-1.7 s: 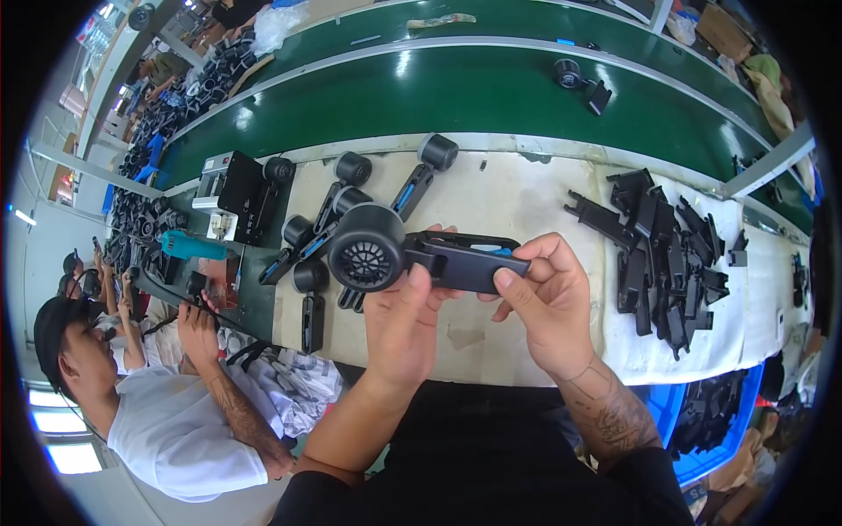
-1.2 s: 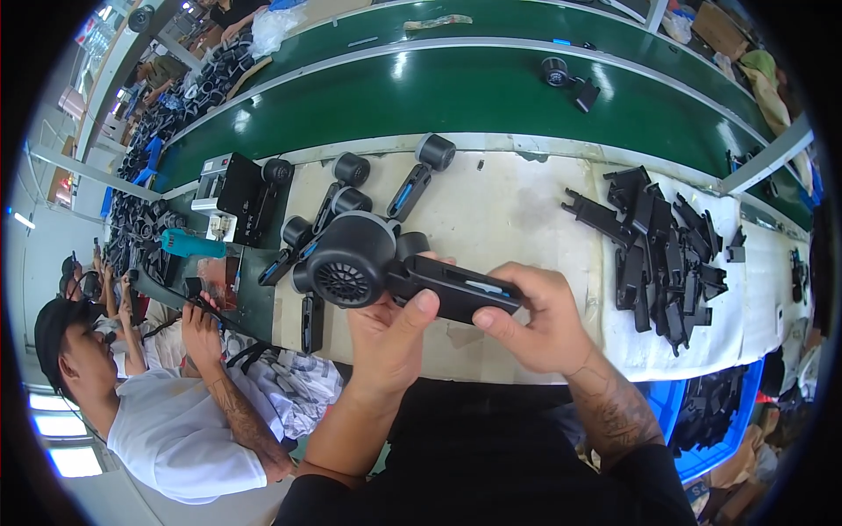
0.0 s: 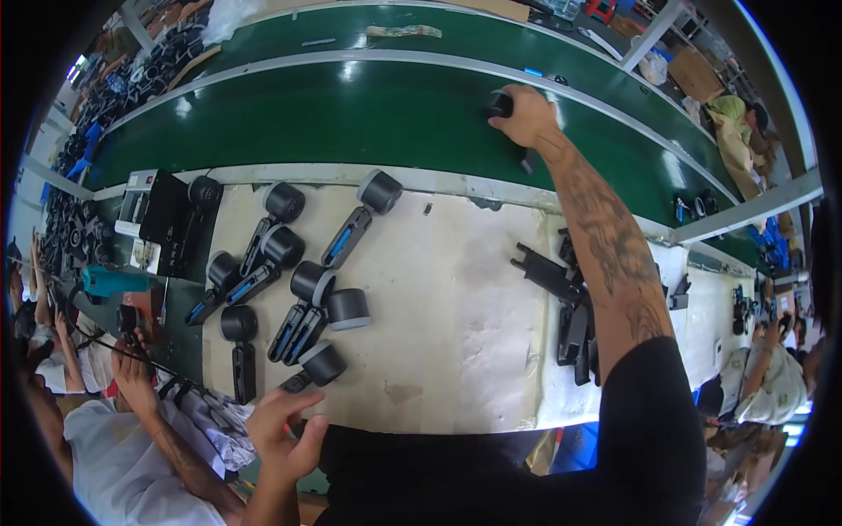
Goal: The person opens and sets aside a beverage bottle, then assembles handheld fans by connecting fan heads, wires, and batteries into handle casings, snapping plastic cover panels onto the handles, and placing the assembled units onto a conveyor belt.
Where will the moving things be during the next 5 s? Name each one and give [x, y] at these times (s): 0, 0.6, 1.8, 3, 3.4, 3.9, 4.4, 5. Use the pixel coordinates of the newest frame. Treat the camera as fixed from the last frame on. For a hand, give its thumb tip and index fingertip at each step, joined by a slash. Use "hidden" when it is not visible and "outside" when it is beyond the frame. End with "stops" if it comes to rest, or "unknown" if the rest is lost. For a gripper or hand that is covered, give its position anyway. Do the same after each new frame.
black handheld fan: [508, 121] [482, 316] [465, 361] [362, 345] [374, 325] [354, 311] [349, 326] [351, 331]
black plastic handle cover: hidden hidden hidden [539, 276] [454, 357] [403, 407] [504, 354] [416, 348]
left hand: [326, 416]/[317, 400] [471, 355]/[455, 297] [460, 383]/[463, 367] [368, 347]/[385, 320] [363, 329]/[397, 304] [314, 314]/[372, 288] [306, 341]/[367, 296] [377, 356]/[380, 299]
right hand: [500, 121]/[505, 89] [517, 307]/[513, 252] [498, 390]/[508, 301] [541, 277]/[545, 269] [441, 366]/[467, 319] [404, 418]/[400, 392] [510, 351]/[526, 316] [441, 357]/[444, 348]

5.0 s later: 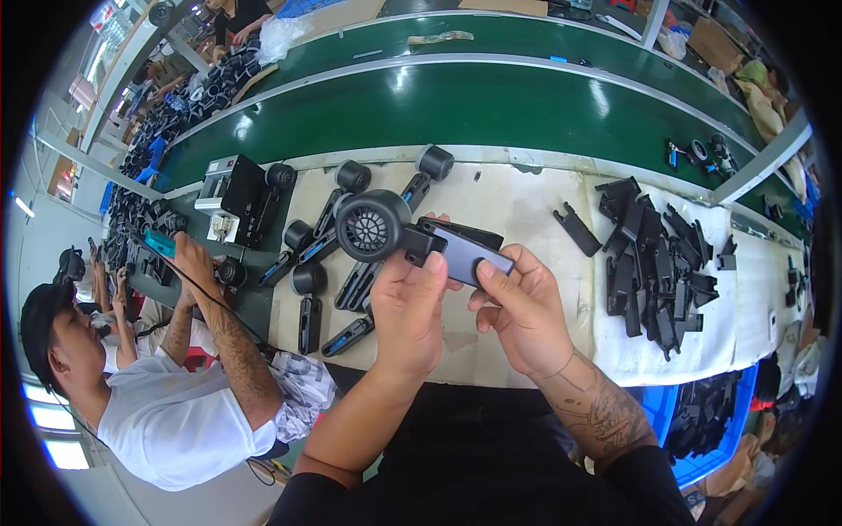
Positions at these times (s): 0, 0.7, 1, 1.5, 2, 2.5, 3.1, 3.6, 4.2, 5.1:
black handheld fan: [408, 237] [393, 248] [340, 211] [307, 169] [321, 177] [306, 187] stops
black handheld fan: [684, 153] [684, 153] [684, 153] [684, 153] [684, 153] [684, 153] [684, 153] [645, 128] [713, 145] [578, 315]
black plastic handle cover: [463, 258] [444, 276] [380, 239] hidden hidden hidden hidden hidden hidden hidden
left hand: [429, 257]/[433, 219] [411, 271]/[414, 235] [352, 214]/[354, 215] [318, 175]/[305, 168] [326, 188]/[310, 181] [409, 329]/[401, 329] [434, 351]/[428, 346] [432, 349]/[430, 340] [455, 342]/[455, 340] [490, 290]/[507, 277]
right hand: [485, 266]/[489, 265] [458, 294]/[462, 283] [537, 296]/[489, 309] [743, 369]/[654, 395] [698, 385]/[594, 386] [542, 364]/[561, 373] [529, 363]/[544, 364] [658, 145]/[650, 115] [651, 203]/[656, 156] [543, 304]/[564, 216]

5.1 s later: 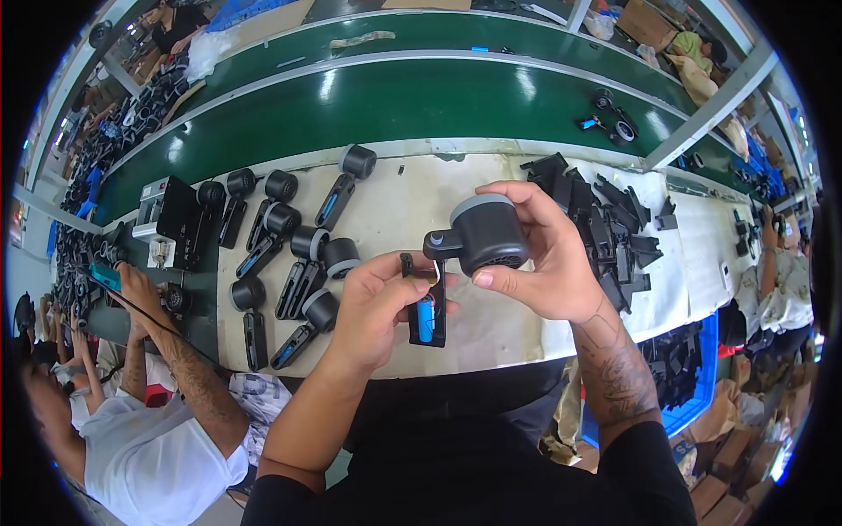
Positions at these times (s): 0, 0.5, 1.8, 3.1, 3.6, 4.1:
black handheld fan: [454, 250] [463, 261] [377, 245] [357, 248] [348, 235] [194, 222]
black plastic handle cover: hidden hidden [488, 199] [403, 282] [388, 276] [216, 255]
left hand: [421, 277]/[437, 262] [451, 282]/[452, 275] [378, 258]/[394, 254] [364, 272]/[379, 254] [352, 269]/[365, 237] [210, 242]/[199, 244]
right hand: [474, 282]/[485, 193] [499, 284]/[485, 195] [498, 206]/[494, 195] [417, 302]/[434, 298] [394, 309]/[419, 299] [498, 247]/[511, 263]

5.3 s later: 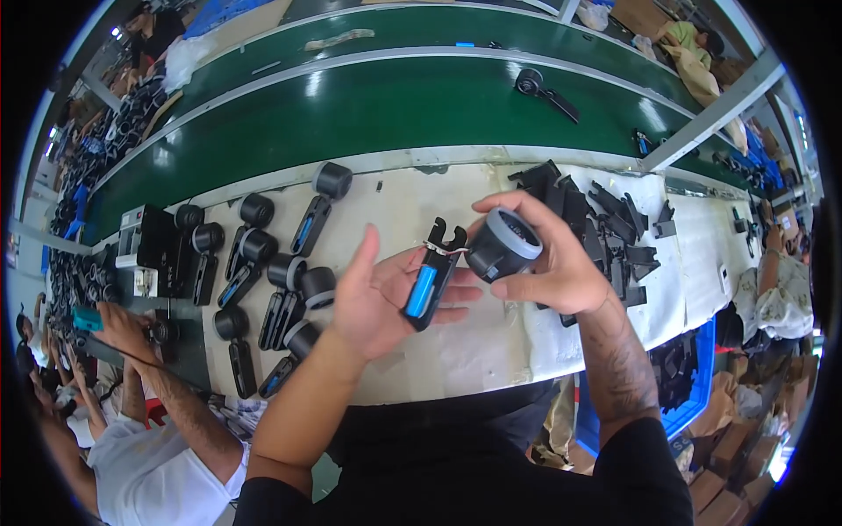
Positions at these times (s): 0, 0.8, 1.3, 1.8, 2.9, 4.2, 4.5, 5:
black handheld fan: [467, 256] [446, 269] [458, 304] [365, 313] [354, 281] [222, 232] stops
black handheld fan: [542, 92] [542, 92] [542, 92] [542, 92] [542, 92] [460, 77] [428, 91] [436, 232]
black plastic handle cover: hidden hidden hidden [538, 185] [407, 320] hidden hidden hidden
left hand: [376, 228]/[451, 246] [430, 301]/[433, 290] [465, 338]/[465, 333] [370, 327]/[383, 313] [379, 312]/[383, 278] [227, 240]/[213, 244] [234, 206]/[244, 203] [396, 236]/[462, 251]
right hand: [495, 293]/[481, 204] [468, 317]/[475, 208] [484, 321]/[455, 256] [537, 193]/[550, 186] [427, 347]/[435, 307] [449, 91]/[462, 59] [433, 77]/[442, 64] [454, 201]/[450, 160]

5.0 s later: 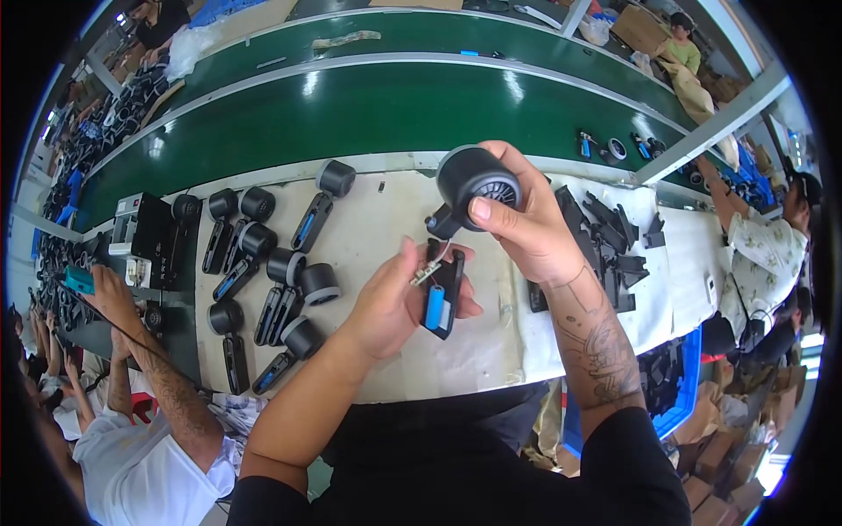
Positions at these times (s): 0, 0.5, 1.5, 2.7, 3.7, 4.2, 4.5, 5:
black handheld fan: [455, 229] [486, 232] [687, 249] stops
black handheld fan: [601, 147] [601, 147] [601, 147] [467, 285] [439, 272] [445, 283] [447, 311] [379, 302]
left hand: [408, 234]/[468, 252] [393, 272]/[446, 272] [399, 308]/[396, 306] [418, 271]/[438, 268] [420, 290]/[428, 274] [436, 300]/[438, 287] [453, 326]/[453, 307] [360, 309]/[371, 296]
right hand: [472, 202]/[465, 164] [552, 217]/[535, 159] [603, 163]/[621, 143] [484, 298]/[493, 224] [463, 302]/[470, 194] [472, 302]/[472, 197] [456, 305]/[435, 239] [546, 180]/[544, 165]

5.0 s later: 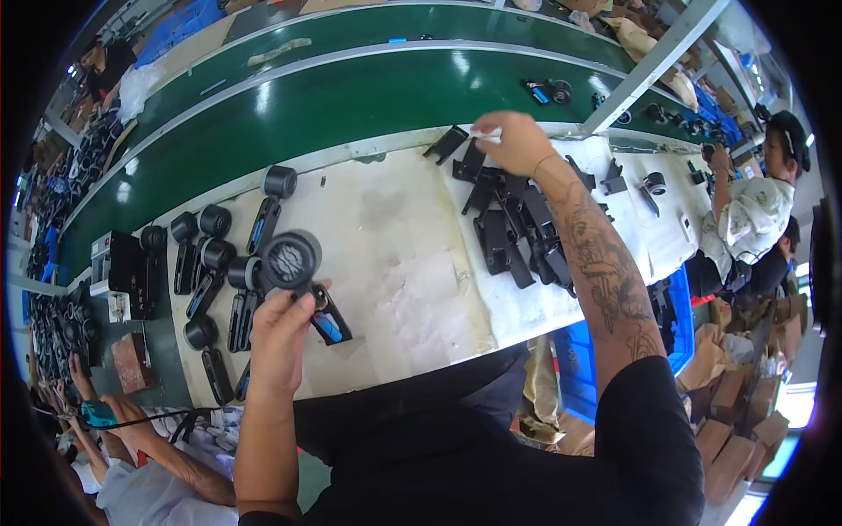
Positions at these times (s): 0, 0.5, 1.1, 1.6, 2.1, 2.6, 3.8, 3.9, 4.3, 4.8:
black handheld fan: [303, 281] [308, 268] [310, 240] [287, 247] [141, 291] [169, 291] [161, 296] stops
black handheld fan: [549, 92] [549, 92] [549, 92] [549, 92] [517, 83] [529, 92] [319, 260] [309, 270] [302, 275] [347, 298]
black plastic handle cover: [446, 145] [433, 147] [367, 262] [339, 276] hidden hidden hidden hidden hidden hidden
left hand: [306, 298]/[317, 285] [307, 283]/[326, 275] [318, 254]/[334, 244] [299, 269]/[310, 252] [144, 306]/[138, 305] [184, 308]/[173, 307] [290, 244]/[356, 245] [293, 243]/[353, 248] [355, 275]/[357, 267] [395, 292]/[393, 282]
right hand: [478, 142]/[475, 129] [449, 148]/[435, 146] [358, 268]/[364, 252] [347, 298]/[356, 300] [500, 98]/[504, 91] [533, 99]/[547, 88] [397, 223]/[396, 162] [388, 230]/[387, 162] [377, 239]/[378, 159] [391, 260]/[372, 210]

